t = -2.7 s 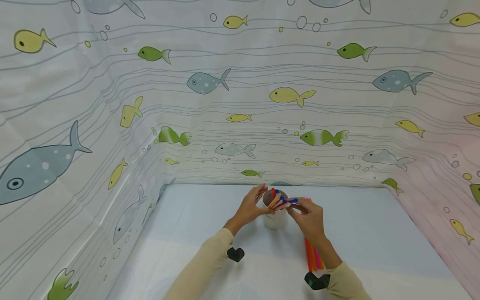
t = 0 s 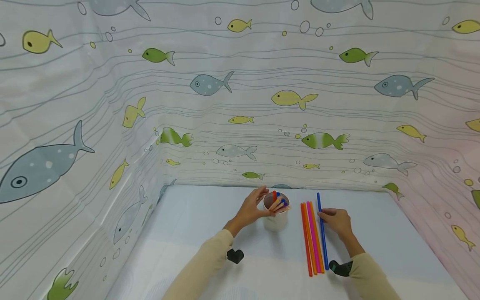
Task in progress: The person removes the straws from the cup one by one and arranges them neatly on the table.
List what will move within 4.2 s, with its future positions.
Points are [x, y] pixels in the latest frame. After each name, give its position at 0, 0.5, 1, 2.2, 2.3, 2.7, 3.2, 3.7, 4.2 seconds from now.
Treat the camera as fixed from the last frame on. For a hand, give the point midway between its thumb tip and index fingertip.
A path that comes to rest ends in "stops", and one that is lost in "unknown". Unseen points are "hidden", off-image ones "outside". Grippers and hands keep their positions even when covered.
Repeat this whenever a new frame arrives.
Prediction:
blue straw: [323, 231] [321, 234] [319, 234] [313, 235] stops
right hand: [317, 213] [314, 217] [314, 218] [308, 199] [304, 196] [290, 197] [279, 202] [275, 205] [273, 206]

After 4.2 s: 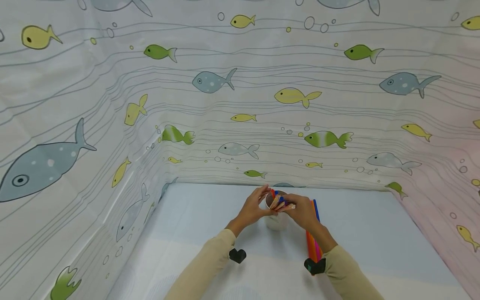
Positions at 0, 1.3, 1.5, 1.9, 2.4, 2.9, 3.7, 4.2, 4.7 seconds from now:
blue straw: [279, 194] [294, 179] [304, 169] [318, 169] [323, 185] [324, 206] [325, 224] [326, 228] [328, 232]
right hand: [275, 204] [290, 182] [299, 174] [313, 172] [319, 184] [321, 201] [320, 218] [321, 222] [322, 224]

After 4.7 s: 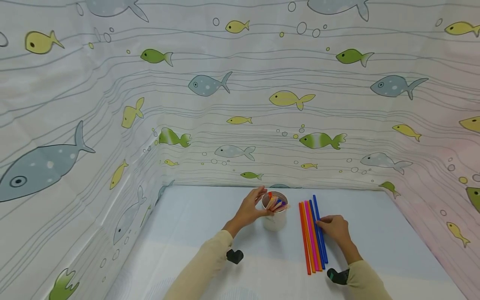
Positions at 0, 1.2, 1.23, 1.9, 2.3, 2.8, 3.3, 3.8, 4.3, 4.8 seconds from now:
blue straw: [320, 230] [314, 214] stops
blue straw: [279, 203] [279, 203] [279, 203] [279, 203] [279, 203] [279, 203] [274, 199] [273, 199] [274, 200] [277, 191]
red straw: [270, 195] [270, 195] [270, 195] [270, 195] [270, 195] [270, 195] [263, 193] [253, 191] [255, 187] [256, 186]
right hand: [317, 223] [314, 210] [313, 208] [285, 204] [277, 206] [274, 206] [270, 207] [269, 206] [269, 207] [271, 197]

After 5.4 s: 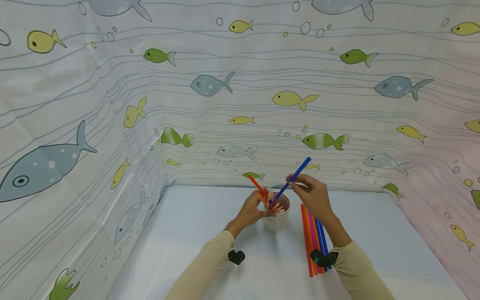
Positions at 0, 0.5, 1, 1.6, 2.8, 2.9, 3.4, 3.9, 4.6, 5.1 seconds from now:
blue straw: [293, 178] [314, 164] [324, 180] [328, 204] [328, 226] [328, 227] [327, 229] [329, 232] stops
right hand: [286, 182] [309, 168] [320, 177] [323, 197] [322, 221] [323, 221] [322, 223] [324, 225] [325, 223] [310, 205]

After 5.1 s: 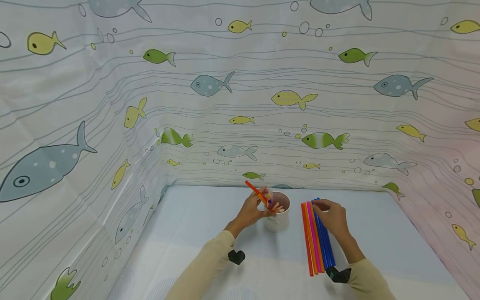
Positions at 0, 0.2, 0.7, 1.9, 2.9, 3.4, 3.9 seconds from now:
red straw: [256, 191] [256, 191] [257, 191] [260, 182] [269, 177] [284, 182] [284, 182]
right hand: [310, 205] [299, 201] [278, 204] [267, 209] [270, 210] [272, 207] [274, 204]

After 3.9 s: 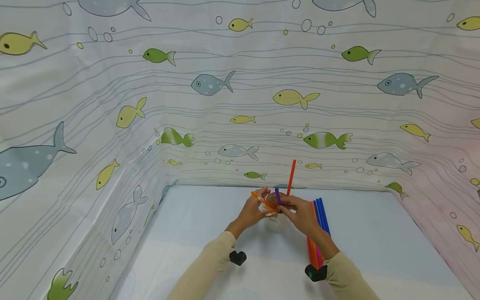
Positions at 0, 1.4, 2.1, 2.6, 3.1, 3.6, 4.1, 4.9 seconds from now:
purple straw: [278, 198] [317, 172] [329, 199] [333, 219] [332, 227] [332, 230] stops
right hand: [275, 205] [314, 174] [326, 191] [329, 210] [327, 218] [327, 221] [327, 223] [325, 209]

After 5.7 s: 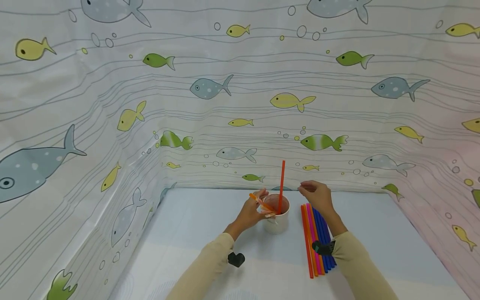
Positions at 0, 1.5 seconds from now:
right hand: [297, 187] [277, 189]

